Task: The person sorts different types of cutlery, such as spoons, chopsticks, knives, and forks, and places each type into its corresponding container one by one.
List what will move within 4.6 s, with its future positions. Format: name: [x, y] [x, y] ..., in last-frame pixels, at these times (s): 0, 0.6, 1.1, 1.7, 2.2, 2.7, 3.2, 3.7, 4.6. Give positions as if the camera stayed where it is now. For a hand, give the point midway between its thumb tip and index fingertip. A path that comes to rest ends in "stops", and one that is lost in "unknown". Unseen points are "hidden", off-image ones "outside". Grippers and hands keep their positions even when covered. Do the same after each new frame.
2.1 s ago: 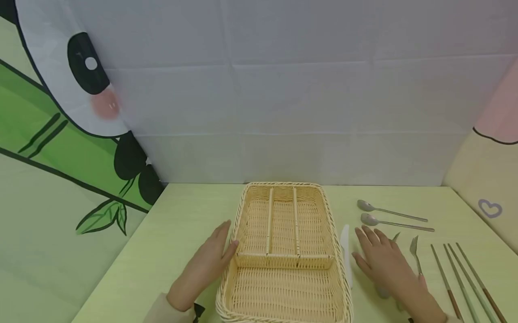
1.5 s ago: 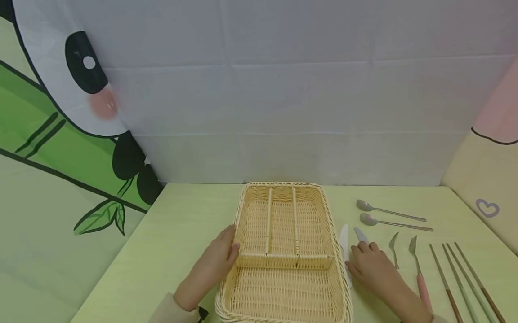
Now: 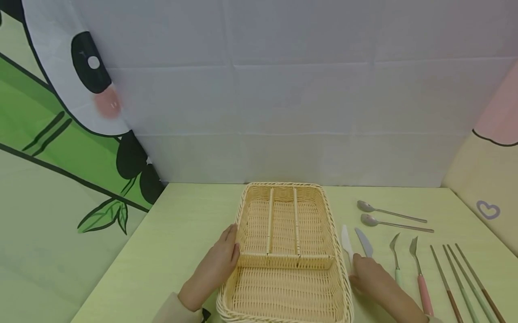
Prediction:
white plastic knife: [350, 254] [348, 256] [355, 248] [355, 237] [347, 233] [334, 229] [322, 218] [310, 222] [301, 219]
left hand: [230, 233] [230, 233] [230, 233] [230, 231] [239, 223] [258, 217] [283, 220] [297, 226] [299, 226]
right hand: [345, 273] [348, 275] [354, 268] [352, 258] [344, 254] [332, 250] [323, 243] [311, 246] [302, 246]

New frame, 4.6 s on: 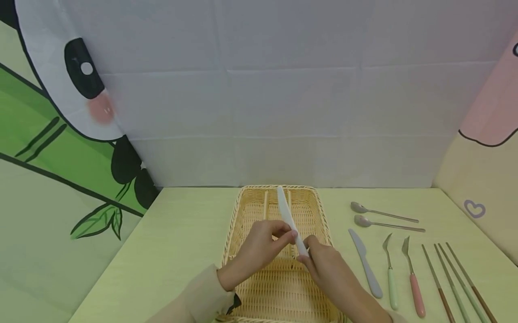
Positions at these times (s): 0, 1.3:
left hand: [290, 234] [276, 234]

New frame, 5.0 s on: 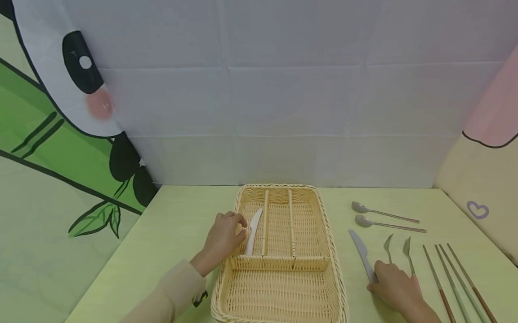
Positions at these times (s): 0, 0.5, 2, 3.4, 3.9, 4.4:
gray-blue plastic knife: [366, 263] [364, 260] [349, 238] [319, 224] [310, 224] [305, 224]
left hand: [238, 229] [235, 222] [231, 219] [279, 223] [292, 227] [296, 229]
right hand: [363, 283] [362, 283] [349, 261] [320, 246] [311, 248] [306, 250]

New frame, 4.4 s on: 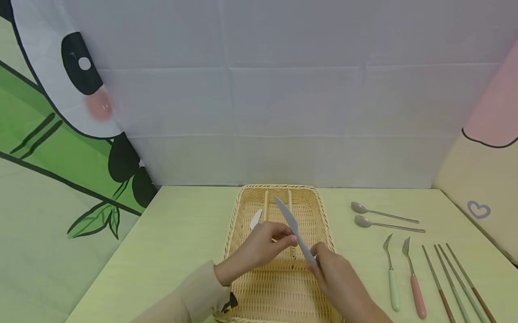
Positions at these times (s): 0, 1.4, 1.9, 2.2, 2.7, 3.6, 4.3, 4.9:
gray-blue plastic knife: [298, 236] [289, 233] [271, 220] [262, 216] [250, 212] [248, 221] [251, 223] [252, 231]
left hand: [291, 238] [282, 235] [264, 221] [254, 216] [242, 211] [242, 222] [243, 227] [243, 228]
right hand: [300, 261] [300, 260] [317, 256] [329, 256] [345, 255] [374, 262] [377, 274] [378, 281]

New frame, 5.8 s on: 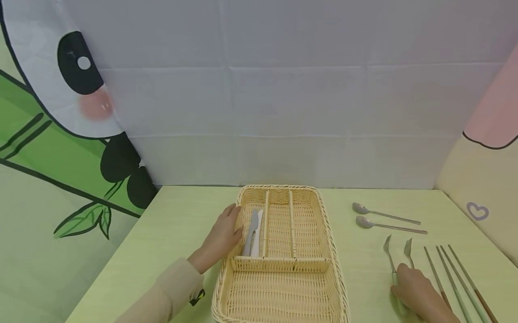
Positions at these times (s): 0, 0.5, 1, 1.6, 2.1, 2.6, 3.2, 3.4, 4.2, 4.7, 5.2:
green-handled fork: [393, 271] [392, 266] [390, 259] [384, 252] [375, 251] [358, 247] [340, 244] [335, 246] [313, 256] [300, 253] [299, 253]
left hand: [234, 217] [230, 218] [230, 218] [230, 218] [231, 218] [241, 218] [257, 226] [263, 228] [294, 240] stops
right hand: [388, 284] [388, 283] [381, 272] [373, 263] [364, 258] [349, 253] [334, 251] [331, 252] [311, 254] [304, 257] [302, 259]

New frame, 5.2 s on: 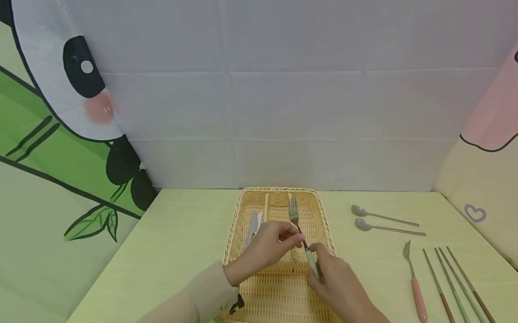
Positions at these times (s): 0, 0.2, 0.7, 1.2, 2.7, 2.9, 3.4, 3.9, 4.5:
green-handled fork: [306, 247] [304, 247] [302, 247] [297, 240] [276, 225] [276, 226] [275, 230] [274, 231] [278, 238]
left hand: [296, 239] [295, 240] [294, 240] [289, 232] [271, 215] [271, 219] [269, 225] [267, 227] [268, 231]
right hand: [302, 260] [301, 261] [298, 260] [300, 258] [377, 262] [388, 266] [402, 277] [406, 298] [406, 301]

